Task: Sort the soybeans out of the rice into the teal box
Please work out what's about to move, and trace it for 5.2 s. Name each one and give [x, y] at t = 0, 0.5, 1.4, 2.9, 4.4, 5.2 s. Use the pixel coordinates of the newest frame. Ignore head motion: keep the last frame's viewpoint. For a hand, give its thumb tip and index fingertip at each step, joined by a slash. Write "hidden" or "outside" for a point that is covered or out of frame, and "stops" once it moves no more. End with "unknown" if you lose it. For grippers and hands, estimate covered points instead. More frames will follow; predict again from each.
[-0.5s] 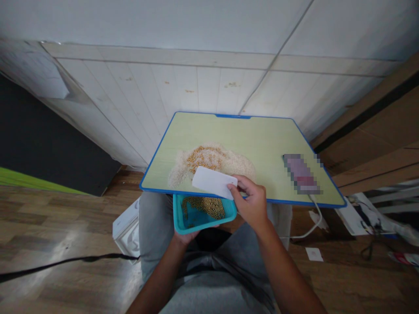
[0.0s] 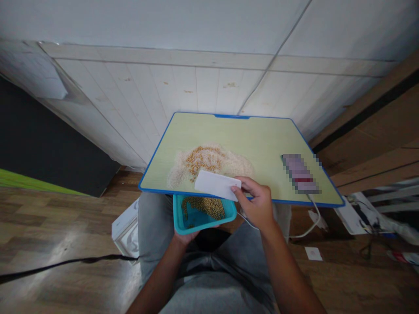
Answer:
white plastic card: [218, 185] [225, 182] [245, 177] [273, 160] [243, 158] [243, 159]
right hand: [232, 186]/[229, 184] [240, 186]/[238, 183] [261, 182]/[261, 180] [284, 155]/[284, 155] [255, 156]/[253, 155] [256, 158]/[255, 158]

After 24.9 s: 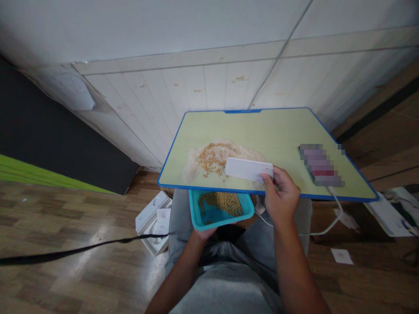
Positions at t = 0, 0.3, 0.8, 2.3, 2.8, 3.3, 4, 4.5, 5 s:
white plastic card: [249, 170] [245, 171] [246, 171] [240, 180] [248, 175] [239, 177] [257, 175] [281, 166] [271, 173]
right hand: [262, 174]/[262, 169] [258, 175]/[258, 171] [259, 175]/[259, 170] [254, 180]/[253, 177] [262, 178]/[262, 173] [251, 183]/[252, 180] [266, 183]/[271, 186] [286, 176]/[295, 183] [277, 182]/[284, 186]

